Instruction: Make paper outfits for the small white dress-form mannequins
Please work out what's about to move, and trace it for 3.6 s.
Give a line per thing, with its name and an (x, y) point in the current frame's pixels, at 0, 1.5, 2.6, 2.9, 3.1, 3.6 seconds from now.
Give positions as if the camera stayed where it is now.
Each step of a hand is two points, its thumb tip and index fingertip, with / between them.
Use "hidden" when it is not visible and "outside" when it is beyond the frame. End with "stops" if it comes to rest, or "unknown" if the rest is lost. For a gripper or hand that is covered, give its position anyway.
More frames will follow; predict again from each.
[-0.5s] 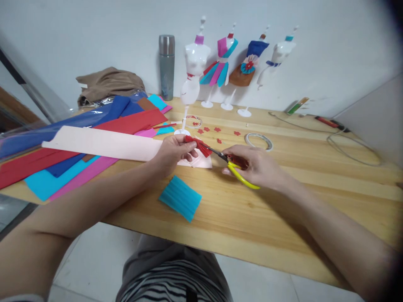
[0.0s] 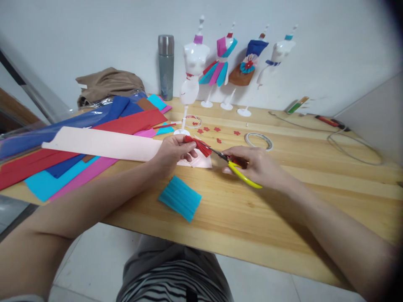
scissors with red and yellow handles: (234, 164) (232, 166) (254, 169) stops
left hand: (198, 144)/(197, 146) (200, 148)/(201, 153) (200, 145)/(198, 148) (202, 146)/(200, 148) (202, 148)/(201, 149) (207, 158)/(202, 147)
right hand: (219, 169)/(221, 163) (216, 172)/(215, 167) (222, 153)/(218, 144) unknown

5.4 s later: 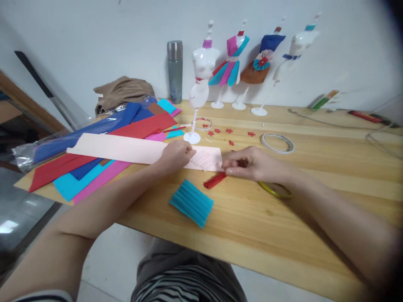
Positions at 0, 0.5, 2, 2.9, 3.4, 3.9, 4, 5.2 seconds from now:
small pale pink paper piece: (207, 159) (208, 159) (209, 159) (209, 160) (207, 158) (218, 168) stops
small smooth turquoise paper piece: (175, 133) (175, 133) (175, 133) (175, 133) (179, 132) (174, 121) (174, 121) (215, 149)
left hand: (191, 151)/(188, 158) (197, 154)/(197, 159) (197, 161)/(202, 157) (204, 167)/(206, 156) (176, 137)/(177, 138) (171, 126)/(169, 131) (174, 126)/(170, 130) (218, 149)/(211, 150)
right hand: (223, 171)/(227, 173) (219, 160)/(215, 158) (212, 162)/(213, 162) (214, 162)/(216, 165) (212, 160)/(213, 162) (216, 158)/(212, 153) (219, 153)/(216, 148) (220, 161)/(228, 164)

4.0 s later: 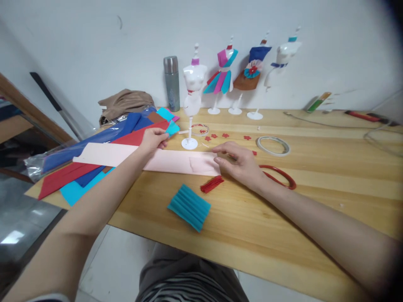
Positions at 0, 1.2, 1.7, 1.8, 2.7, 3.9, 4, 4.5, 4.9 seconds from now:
small smooth turquoise paper piece: (172, 129) (208, 154) (203, 148) (201, 148) (210, 161) (208, 160) (208, 161) (208, 151) (207, 155)
left hand: (172, 133)/(168, 137) (212, 154)/(206, 156) (201, 151)/(199, 152) (199, 150)/(199, 150) (207, 166)/(202, 173) (205, 150)/(204, 159) (207, 152)/(204, 160) (198, 149)/(198, 157) (195, 145)/(192, 153)
right hand: (214, 158)/(211, 153) (214, 165)/(222, 168) (217, 178)/(214, 175) (221, 189)/(212, 183) (209, 167)/(214, 162) (217, 157)/(213, 157) (216, 158)/(213, 160) (220, 157)/(223, 157) (218, 163)/(221, 161)

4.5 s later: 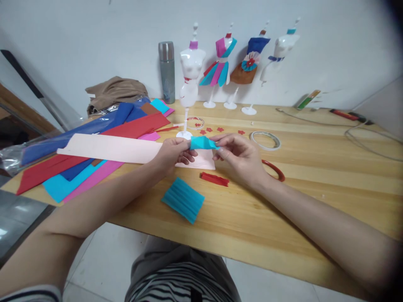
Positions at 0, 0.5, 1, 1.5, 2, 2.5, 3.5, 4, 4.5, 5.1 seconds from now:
small smooth turquoise paper piece: (203, 143) (202, 148) (206, 143) (206, 158) (224, 149) (219, 152) hidden hidden (270, 172) (270, 172)
thin red paper strip: (167, 128) (167, 128) (167, 128) (167, 128) (167, 128) (164, 128) (160, 128) (163, 140) stops
left hand: (193, 141)/(193, 150) (190, 138)/(187, 145) (194, 139)/(191, 146) (205, 161)/(201, 163) (199, 147)/(202, 148) unknown
right hand: (215, 150)/(218, 150) (213, 156)/(216, 153) (213, 147)/(222, 154) (203, 165)/(202, 156) (217, 146)/(223, 154) (217, 145)/(224, 154) (220, 144)/(213, 148) (225, 147)/(216, 147) (229, 159)/(229, 161) (206, 162)/(205, 163)

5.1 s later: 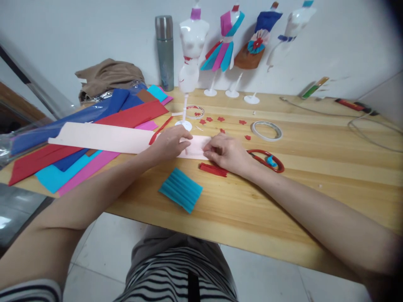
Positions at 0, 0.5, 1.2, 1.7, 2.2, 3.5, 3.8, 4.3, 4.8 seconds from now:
small pale pink paper piece: (196, 148) (195, 149) (197, 148) (199, 150) (202, 146) (207, 156) (204, 146) stops
left hand: (187, 142)/(189, 140) (186, 144)/(191, 139) (192, 153)/(190, 148) (192, 151)/(194, 152) (192, 146)/(195, 147) (199, 157)/(200, 163) (193, 148)/(198, 145) (201, 150)/(194, 155) (200, 149)/(191, 153)
right hand: (205, 152)/(204, 153) (200, 156)/(198, 138) (199, 154)/(198, 145) (200, 154)/(197, 148) (203, 150)/(200, 142) (201, 162)/(204, 162) (206, 149)/(206, 151) (206, 147)/(207, 151) (208, 146)/(211, 153)

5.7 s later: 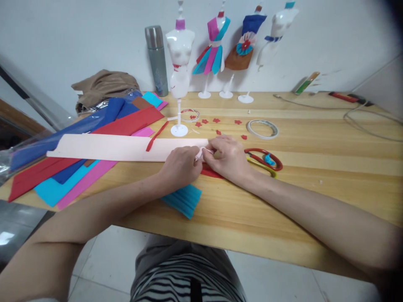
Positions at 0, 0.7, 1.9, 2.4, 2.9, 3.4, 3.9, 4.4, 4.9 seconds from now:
left hand: (197, 158)/(195, 164) (208, 158)/(212, 161) (195, 151)/(193, 160) (196, 151)/(188, 161) (188, 152)/(185, 160) (191, 148)/(191, 157) (199, 155)/(195, 160) (200, 153)/(193, 158) (202, 141)/(201, 156)
right hand: (205, 149)/(212, 158) (209, 145)/(213, 155) (199, 155)/(197, 154) (200, 154)/(203, 157) (202, 153)/(206, 160) (200, 152)/(207, 160) (201, 148)/(207, 159) (206, 153)/(199, 141) (203, 152)/(201, 153)

